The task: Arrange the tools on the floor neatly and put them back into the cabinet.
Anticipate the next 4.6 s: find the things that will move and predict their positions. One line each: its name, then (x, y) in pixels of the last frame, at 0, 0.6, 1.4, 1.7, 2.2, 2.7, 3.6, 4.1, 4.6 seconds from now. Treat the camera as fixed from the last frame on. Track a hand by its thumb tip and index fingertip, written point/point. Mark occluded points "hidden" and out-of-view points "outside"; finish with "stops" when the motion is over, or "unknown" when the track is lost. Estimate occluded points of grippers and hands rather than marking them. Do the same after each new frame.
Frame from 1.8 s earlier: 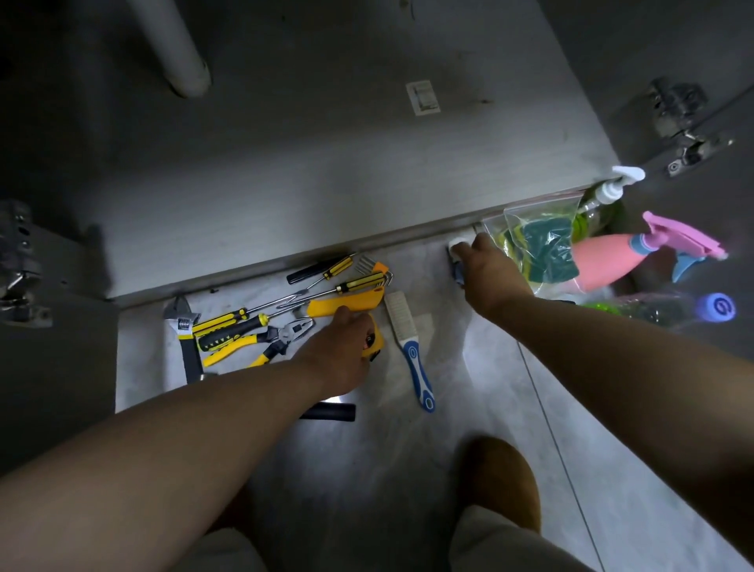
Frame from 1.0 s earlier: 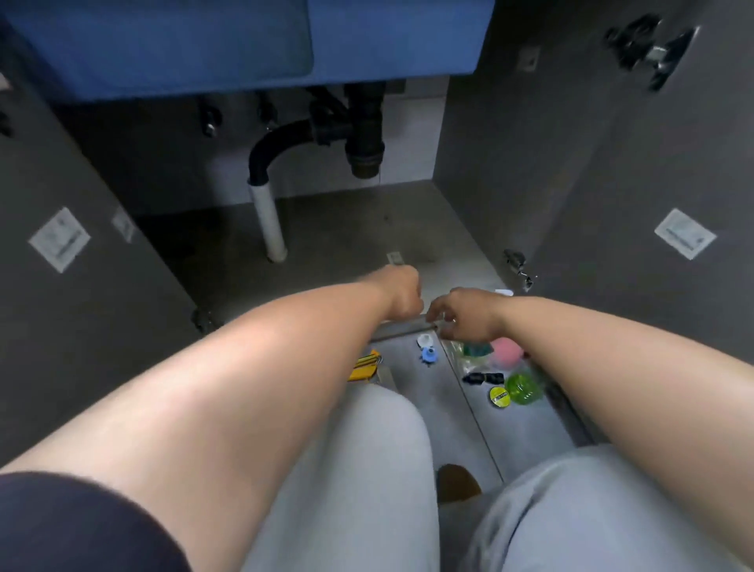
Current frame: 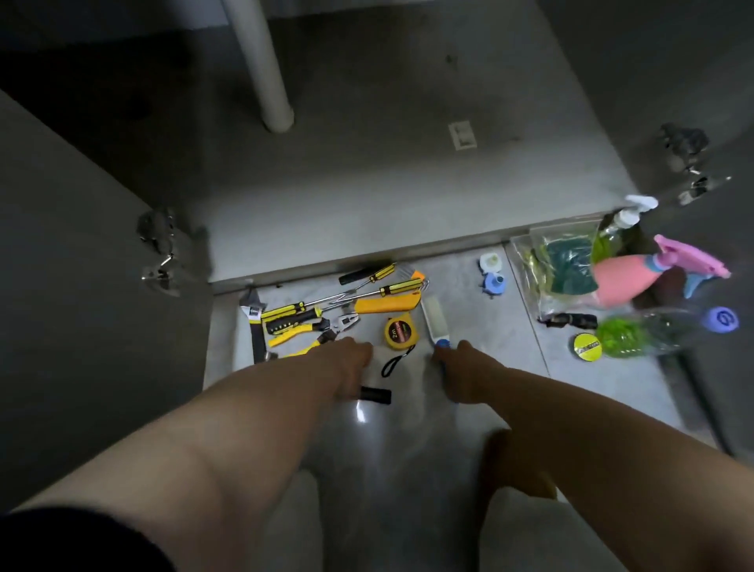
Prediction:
claw hammer with black handle: (368, 394) (368, 368) (371, 376) (396, 351) (383, 310) (264, 348) (238, 342) (238, 336) (238, 336)
adjustable wrench: (256, 327) (256, 327) (257, 329) (308, 328) (378, 348) (375, 333) (376, 330) (326, 345) (300, 348)
left hand: (370, 397)/(362, 364) (362, 374)/(382, 359) (289, 339)/(275, 299) (322, 345)/(321, 315) (369, 335)/(376, 336) (291, 339)/(296, 335) (263, 345)/(257, 323) (330, 350)/(329, 333) (309, 353)/(312, 323)
right hand: (443, 382)/(435, 357) (416, 373)/(409, 346) (411, 391)/(415, 387) (433, 358)/(440, 352) (419, 328)/(424, 343) (300, 371)/(306, 363) (376, 372)/(371, 338) (348, 393)/(331, 360) (339, 391)/(327, 385)

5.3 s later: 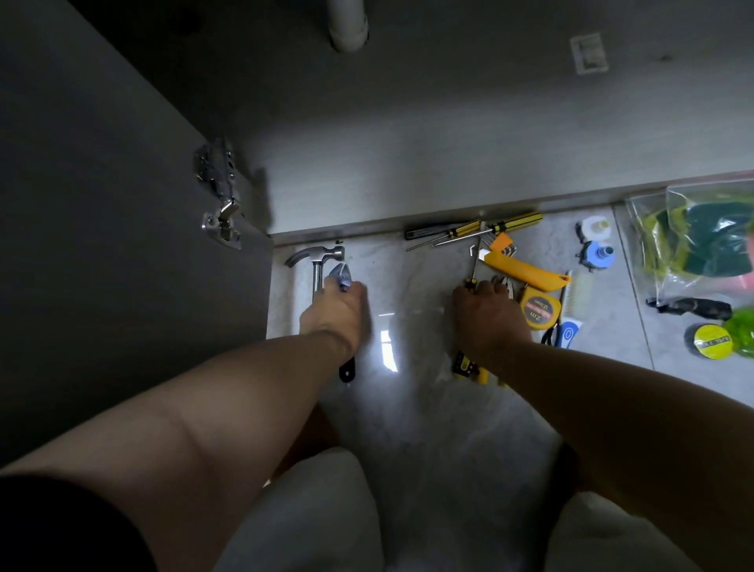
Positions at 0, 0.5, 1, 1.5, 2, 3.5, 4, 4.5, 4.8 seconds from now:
yellow-handled pliers: (501, 295) (501, 295) (501, 295) (501, 295) (501, 295) (527, 304) (440, 319) (368, 326) (374, 325)
long yellow-striped flathead screwdriver: (472, 278) (411, 320) (405, 318) (372, 322) (367, 320) (434, 317) (438, 311) (443, 304) (452, 317)
screwdriver with thick black and yellow grip: (465, 354) (447, 344) (445, 334) (411, 310) (391, 318) (453, 327) (509, 312) stops
left hand: (348, 313)/(357, 298) (422, 322)/(407, 326) (419, 331)/(399, 325) (376, 332)/(366, 331) (373, 341)/(360, 333) (462, 372)/(462, 325) (407, 324)/(419, 336) (365, 338)/(365, 332) (369, 333)/(362, 330)
right hand: (460, 320)/(460, 293) (427, 364)/(403, 341) (442, 365)/(432, 336) (416, 353)/(403, 315) (405, 362)/(385, 319) (474, 341)/(486, 298) (403, 355)/(410, 316) (434, 344)/(439, 305) (458, 346)/(461, 321)

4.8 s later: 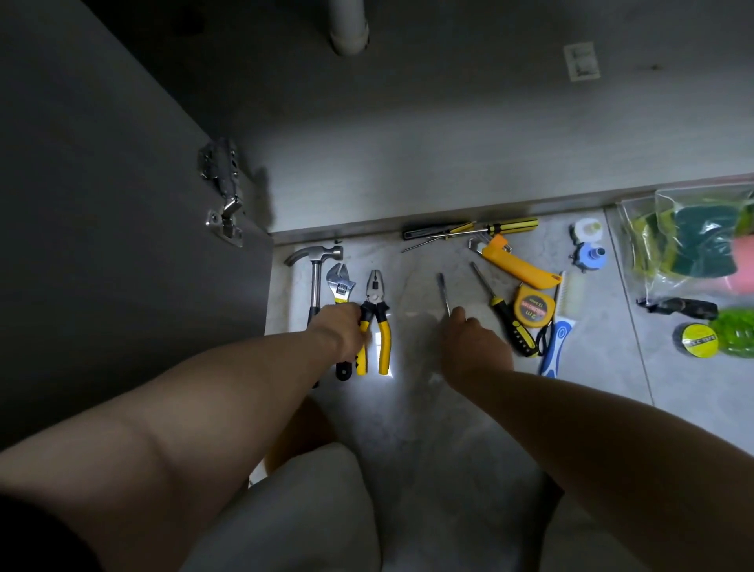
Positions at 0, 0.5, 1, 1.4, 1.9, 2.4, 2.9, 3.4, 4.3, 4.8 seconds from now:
yellow-handled pliers: (375, 321) (375, 320) (378, 319) (377, 319) (374, 299) stops
long yellow-striped flathead screwdriver: (449, 316) (416, 329) (416, 330) (416, 330) (416, 329) (411, 324) (418, 328) stops
screwdriver with thick black and yellow grip: (504, 311) (504, 311) (496, 303) (465, 320) (441, 331) (440, 330) (427, 335) stops
long yellow-striped Phillips screwdriver: (488, 229) (488, 229) (488, 229) (488, 229) (488, 229) (488, 229) (490, 230) (471, 311) (451, 333) (451, 333)
small yellow-striped screwdriver: (444, 233) (444, 233) (444, 233) (444, 233) (444, 233) (444, 233) (444, 233) (444, 233) (441, 236) (463, 274)
left hand: (367, 331)/(359, 329) (398, 332)/(360, 320) (390, 339)/(358, 315) (391, 338)/(362, 311) (415, 373)/(429, 331) (406, 367)/(416, 332) (429, 315)/(425, 301) (425, 350)/(438, 309) stops
right hand: (455, 344)/(457, 320) (422, 348)/(423, 320) (501, 307)/(509, 298) (474, 329)/(478, 317) (439, 333)/(450, 332) (438, 329)/(446, 331) (519, 248)/(519, 222) (481, 336)/(489, 323) (470, 247)/(456, 224) (473, 289)/(477, 278)

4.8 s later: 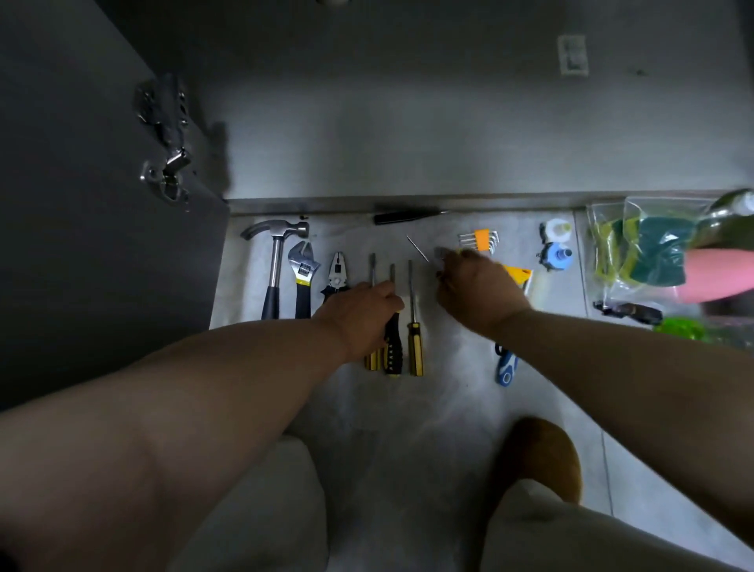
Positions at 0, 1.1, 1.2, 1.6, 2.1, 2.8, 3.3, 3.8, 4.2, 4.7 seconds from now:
small yellow-striped screwdriver: (434, 264) (439, 329) stops
yellow tape measure: hidden (463, 277) (463, 264) (409, 242) (420, 235) stops
orange-yellow utility knife: (517, 275) (517, 275) (517, 275) (480, 265) (471, 318) (464, 339) stops
black tester pen: (406, 216) (406, 216) (406, 216) (406, 216) (406, 216) (404, 215) (420, 214) (558, 248) (581, 344) (603, 341)
blue and white scrub brush: (508, 363) (508, 363) (508, 363) (508, 363) (508, 363) (508, 363) (508, 363) (508, 363) (532, 327) (559, 342)
left hand: (385, 338)/(401, 298) (460, 286)/(451, 267) (454, 279)/(445, 260) (408, 248)/(400, 242) (421, 250)/(419, 245) (379, 248)/(371, 207) (380, 227)/(390, 209) (467, 283)/(477, 269) (519, 375)/(541, 342) (554, 386)/(564, 354)
right hand: (443, 281)/(447, 269) (446, 305)/(452, 256) (446, 291)/(456, 245) (479, 282)/(485, 245) (459, 332)/(481, 316) (448, 238)/(444, 229) (454, 228)/(451, 219) (547, 258)/(532, 268) (580, 346)/(591, 352) (611, 346)/(615, 362)

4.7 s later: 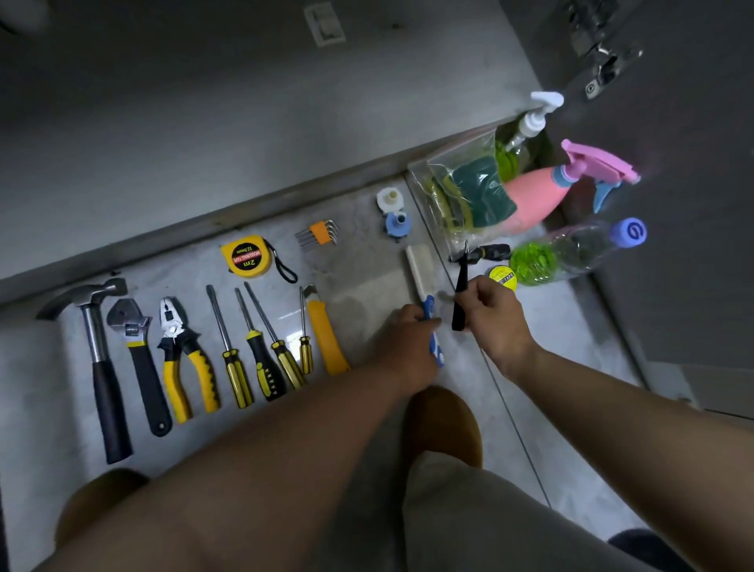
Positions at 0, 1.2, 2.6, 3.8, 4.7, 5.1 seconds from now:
claw hammer with black handle: (102, 368) (102, 368) (108, 370) (213, 358) (94, 273) (24, 170)
adjustable wrench: (143, 366) (143, 366) (143, 366) (142, 368) (56, 388) outside
black tester pen: (461, 292) (354, 303) (272, 325) stops
blue and white scrub brush: (428, 307) (407, 274) (407, 274) (407, 274) (407, 274) hidden
hex key set in orange holder: (318, 233) (324, 222) (293, 229) (293, 229) hidden hidden
left hand: (429, 352)/(435, 317) (310, 284)/(322, 223) (115, 381)/(108, 378) (157, 374)/(139, 381) (49, 397)/(77, 378) outside
right hand: (463, 297)/(470, 310) (360, 309)/(367, 302) (195, 359)/(216, 365) (232, 392)/(212, 372) (91, 297)/(75, 277) (11, 165)/(29, 171)

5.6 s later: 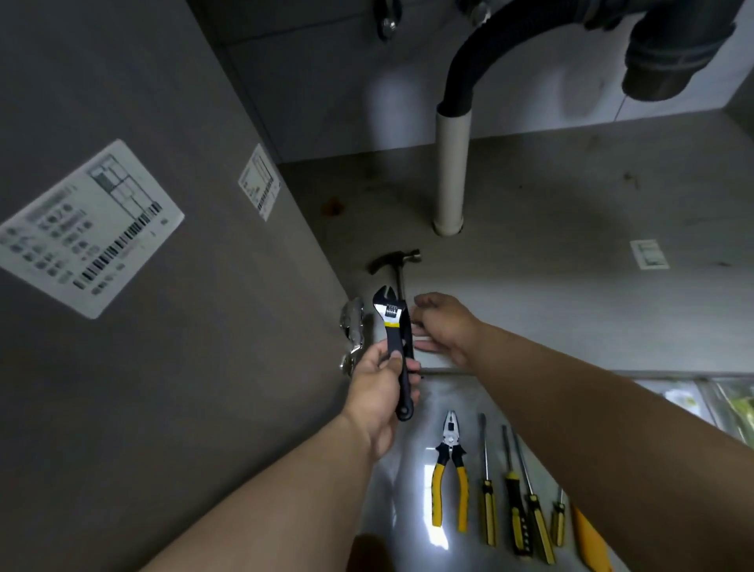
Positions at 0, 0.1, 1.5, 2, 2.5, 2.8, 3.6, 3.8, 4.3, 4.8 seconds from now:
claw hammer with black handle: (402, 295) (401, 286) (379, 284) stops
adjustable wrench: (396, 351) (401, 347) (449, 311) (439, 307) (425, 291) (412, 294) (402, 297) stops
yellow-handled pliers: (450, 467) (450, 467) (450, 467) (450, 467) (450, 467) (450, 467) (450, 467) (452, 465) (449, 467) (497, 389)
long yellow-striped flathead screwdriver: (487, 479) (487, 479) (487, 479) (487, 479) (487, 479) (487, 479) (487, 479) (487, 479) (481, 482) (538, 412)
left hand: (396, 353)/(407, 342) (402, 349)/(414, 337) (380, 335)/(381, 293) (378, 338)/(384, 297) (427, 328)/(430, 298) (402, 331)/(412, 299) (467, 438)/(461, 428) (472, 485)/(442, 465) (479, 501)/(452, 493) (516, 412)/(499, 415)
right hand: (412, 310)/(409, 301) (416, 305)/(408, 320) (448, 342)/(447, 310) (448, 343)/(443, 310) (468, 338)/(452, 323) (474, 365)/(462, 365) (511, 471)/(513, 476) (495, 493)/(515, 503) (478, 506)/(495, 509) (541, 434)/(555, 434)

